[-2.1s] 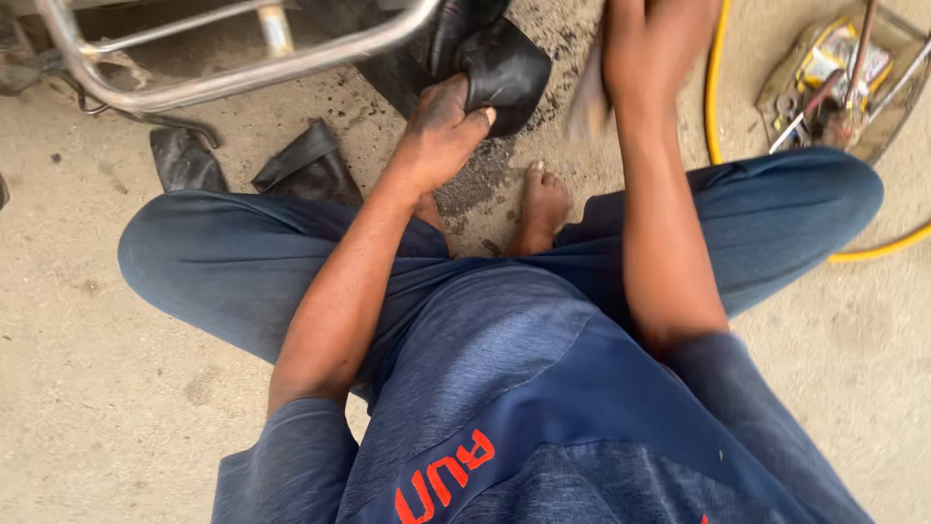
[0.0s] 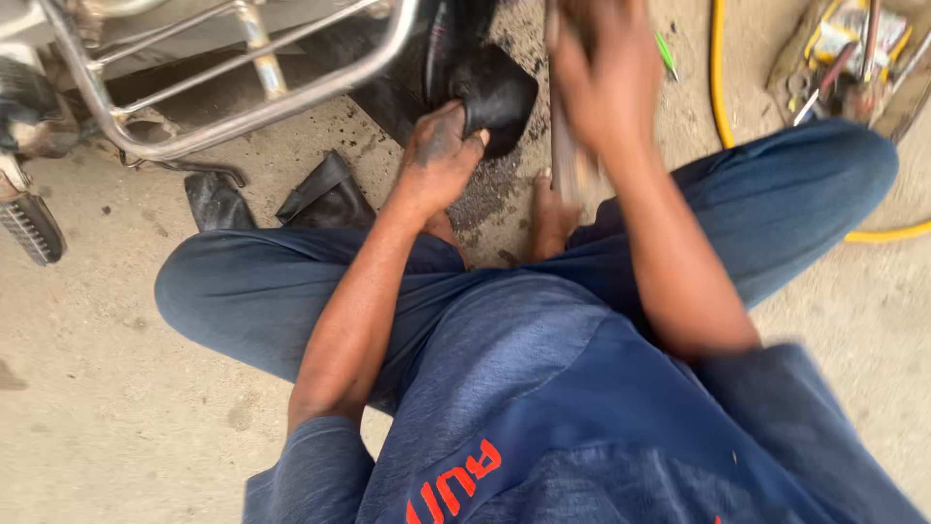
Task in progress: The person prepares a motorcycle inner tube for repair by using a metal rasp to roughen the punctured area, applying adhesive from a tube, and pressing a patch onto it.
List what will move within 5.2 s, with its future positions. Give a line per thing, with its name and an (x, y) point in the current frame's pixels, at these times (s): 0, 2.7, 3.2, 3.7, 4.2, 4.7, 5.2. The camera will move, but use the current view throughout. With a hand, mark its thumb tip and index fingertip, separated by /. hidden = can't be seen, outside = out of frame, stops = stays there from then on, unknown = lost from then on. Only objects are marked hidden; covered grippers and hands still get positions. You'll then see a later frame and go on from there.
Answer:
black rubber inner tube: (492, 95) (472, 76) (489, 63) (488, 78) (483, 77) (466, 86) (484, 101)
flat metal rasp: (564, 102) hidden hidden hidden (606, 96) (544, 118) (551, 76)
left hand: (483, 130)/(484, 116) (481, 112)/(465, 109) (481, 109)/(479, 103) (481, 112)/(479, 101) (467, 120)/(471, 91) (458, 121)/(466, 106) (474, 126)/(471, 108)

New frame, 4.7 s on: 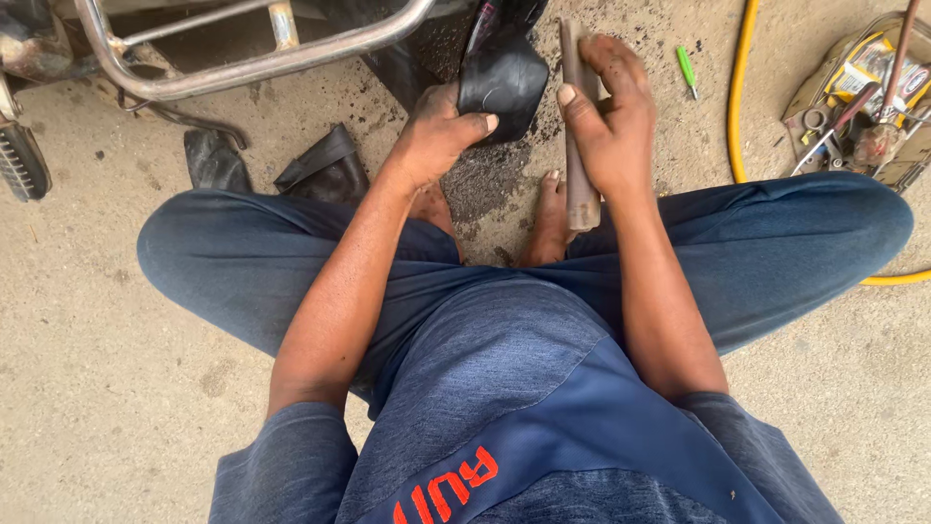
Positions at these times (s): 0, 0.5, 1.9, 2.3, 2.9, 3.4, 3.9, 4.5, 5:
black rubber inner tube: (503, 84) (519, 102) (497, 78) (510, 70) (512, 89) (492, 122) (503, 89) (498, 84) (484, 94)
flat metal rasp: (579, 125) (591, 84) (543, 161) (592, 73) (556, 107) (540, 100) (585, 135) (527, 181) (516, 133)
left hand: (492, 119)/(501, 104) (506, 126)/(504, 107) (497, 102)/(501, 92) (492, 91)/(484, 72) (507, 123)/(515, 110) (493, 155)/(475, 126) (491, 114)/(483, 84) (491, 129)/(498, 108) (488, 137)/(492, 120)
right hand: (570, 94)/(588, 49) (591, 29)/outside (528, 123)/(569, 68) (611, 19)/outside (561, 61)/(583, 26) (557, 51)/(578, 26) (587, 92)/(603, 58) (544, 106)/(562, 70) (528, 100)/(546, 61)

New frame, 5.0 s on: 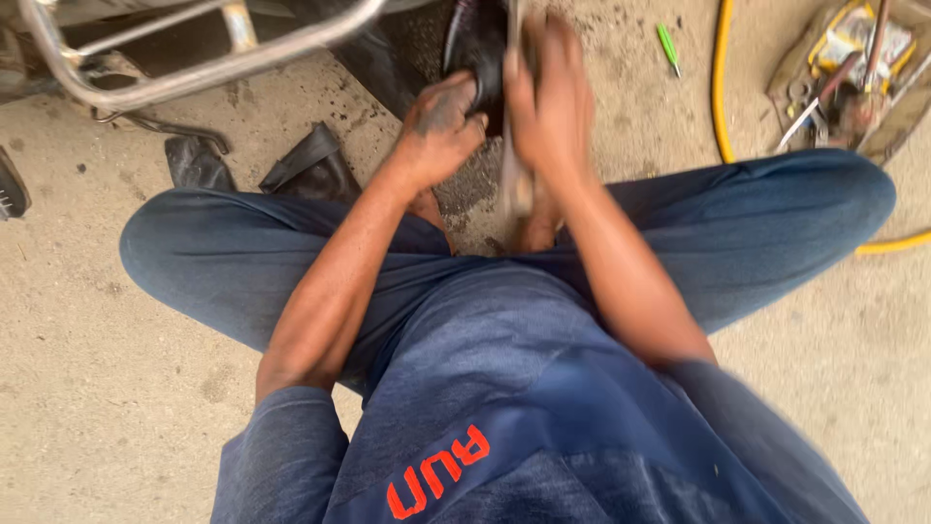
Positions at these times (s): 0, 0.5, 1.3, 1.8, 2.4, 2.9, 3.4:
black rubber inner tube: (477, 65) (475, 74) (469, 85) (491, 124) (471, 71) (484, 76) (466, 74)
flat metal rasp: (514, 109) (527, 60) (512, 103) (542, 31) (518, 148) (513, 130) hidden
left hand: (482, 114)/(487, 95) (485, 136)/(474, 113) (471, 138)/(459, 101) (489, 151)/(490, 130) (477, 115)/(475, 87) (479, 109)/(481, 97) (479, 104)/(470, 84)
right hand: (527, 71)/(546, 26) (525, 16)/outside (511, 47)/(537, 25) outside (516, 110)/(538, 55) (518, 92)/(534, 43) unknown

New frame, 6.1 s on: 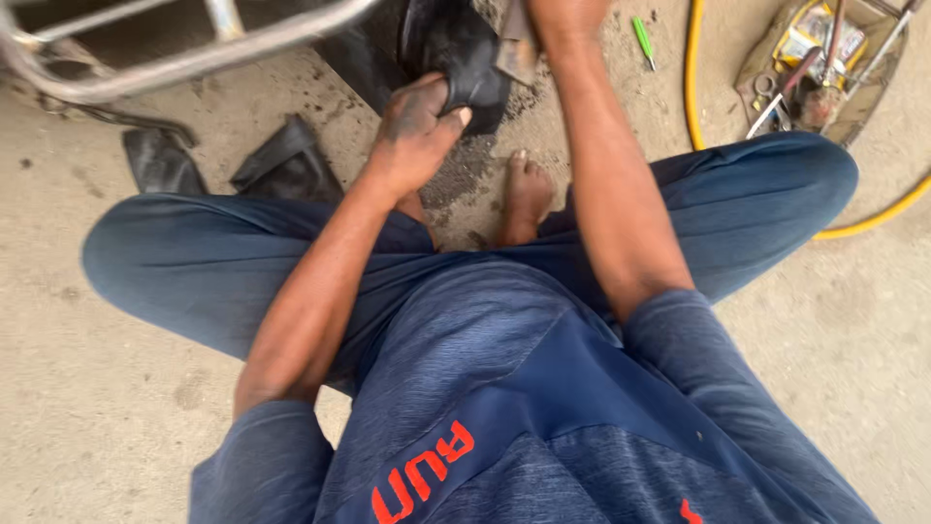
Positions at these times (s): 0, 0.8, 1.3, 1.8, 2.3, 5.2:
black rubber inner tube: (463, 70) (497, 61) (511, 86) (493, 70) (468, 71) (544, 92)
flat metal rasp: (516, 36) (560, 105) (582, 139) (529, 161) (512, 70) (771, 146)
left hand: (462, 113)/(470, 98) (485, 114)/(481, 106) (495, 131)/(495, 122) (495, 120)/(486, 121) (474, 122)/(465, 130) (522, 121)/(514, 72)

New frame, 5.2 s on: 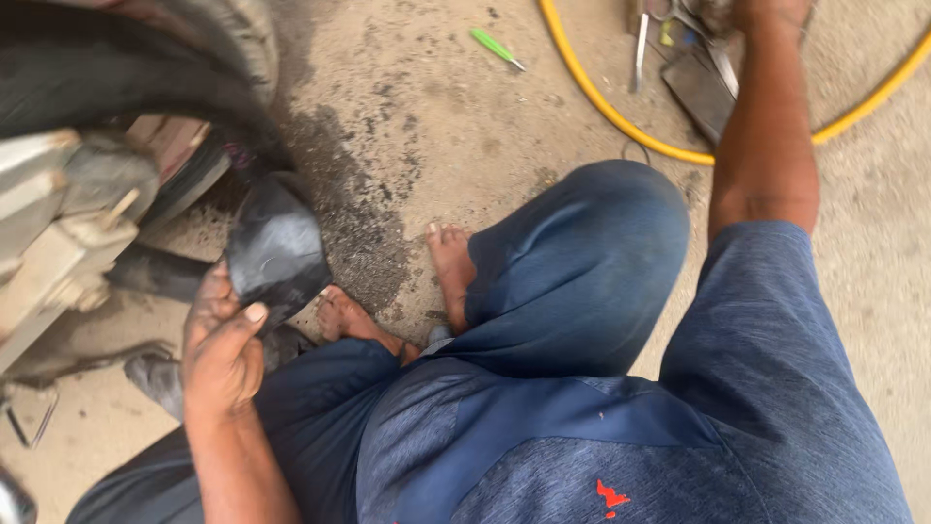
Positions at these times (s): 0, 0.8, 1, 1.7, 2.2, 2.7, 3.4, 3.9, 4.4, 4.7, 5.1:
black rubber inner tube: (276, 250) (234, 305) (191, 318) (172, 303) (180, 300) (209, 283) (201, 286) (190, 291) (190, 292) (176, 295) (189, 284)
red and yellow adhesive tube: hidden outside (855, 7) (260, 293) (270, 288) (291, 262) (265, 268) (250, 283) (246, 288) (256, 292) (269, 297)
left hand: (257, 311)/(238, 256) (214, 352)/(201, 270) (175, 362)/(153, 276) (229, 332)/(203, 327) (221, 339)/(221, 326) (205, 313)/(245, 308) (199, 321)/(233, 309) (206, 327)/(217, 309) (207, 326)/(218, 308) (202, 331)/(211, 311) (238, 321)/(219, 304)

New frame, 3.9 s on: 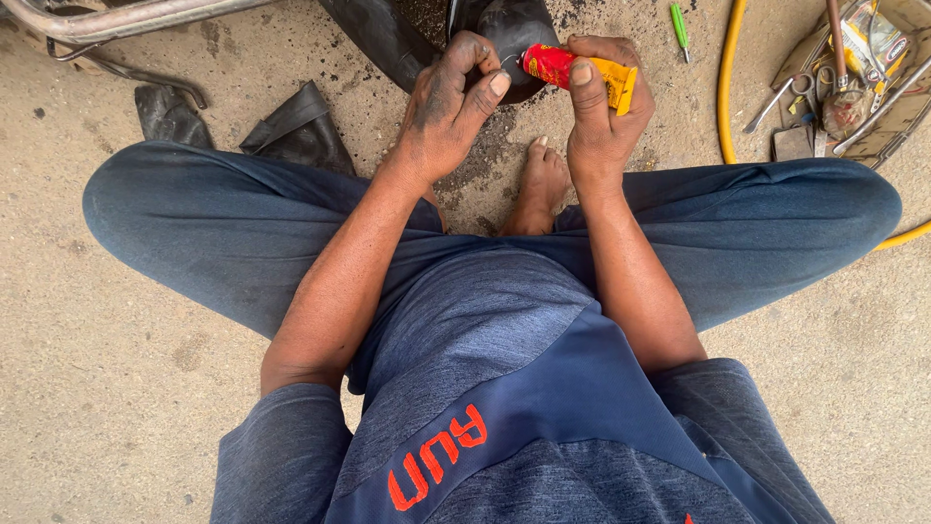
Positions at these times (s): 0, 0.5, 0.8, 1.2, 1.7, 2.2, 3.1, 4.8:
black rubber inner tube: (516, 36) (515, 37) (517, 27) (527, 30) (509, 57) (516, 62) (512, 67) (530, 117)
red and yellow adhesive tube: (577, 73) (577, 73) (591, 82) (575, 97) (548, 129) (531, 130) (533, 139) hidden
left hand: (505, 77)/(490, 75) (506, 77)/(493, 76) (510, 76)/(498, 71) (523, 97)/(512, 70) (476, 93)/(467, 2) (480, 100)/(474, 10) (472, 104)/(477, 16) (509, 138)/(500, 75)
right hand: (581, 66)/(577, 48) (572, 58)/(571, 50) (624, 72)/(597, 54) (611, 85)/(578, 66) (548, 116)/(530, 71) (540, 114)/(519, 82) (545, 130)/(519, 94) (813, 188)/(811, 190)

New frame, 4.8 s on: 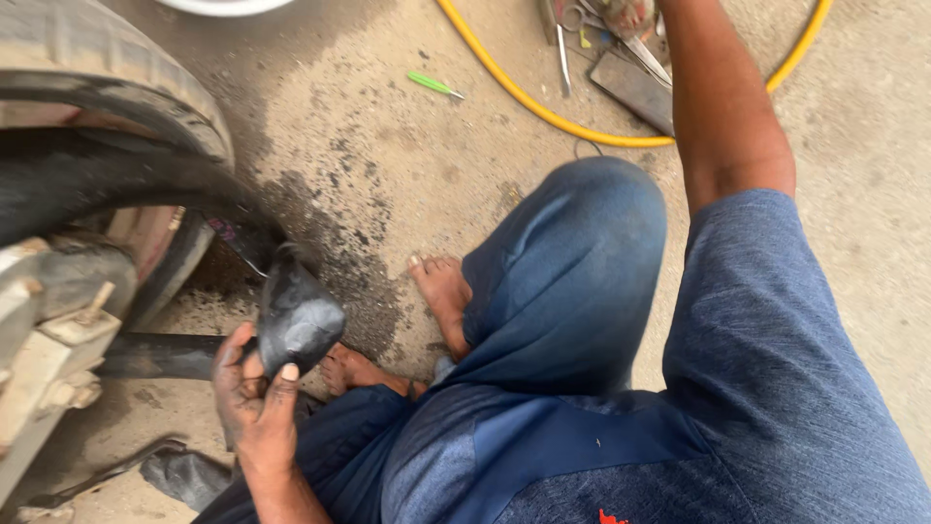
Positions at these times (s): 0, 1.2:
black rubber inner tube: (298, 320) (317, 300)
left hand: (293, 363)/(246, 329) (301, 345)/(264, 305)

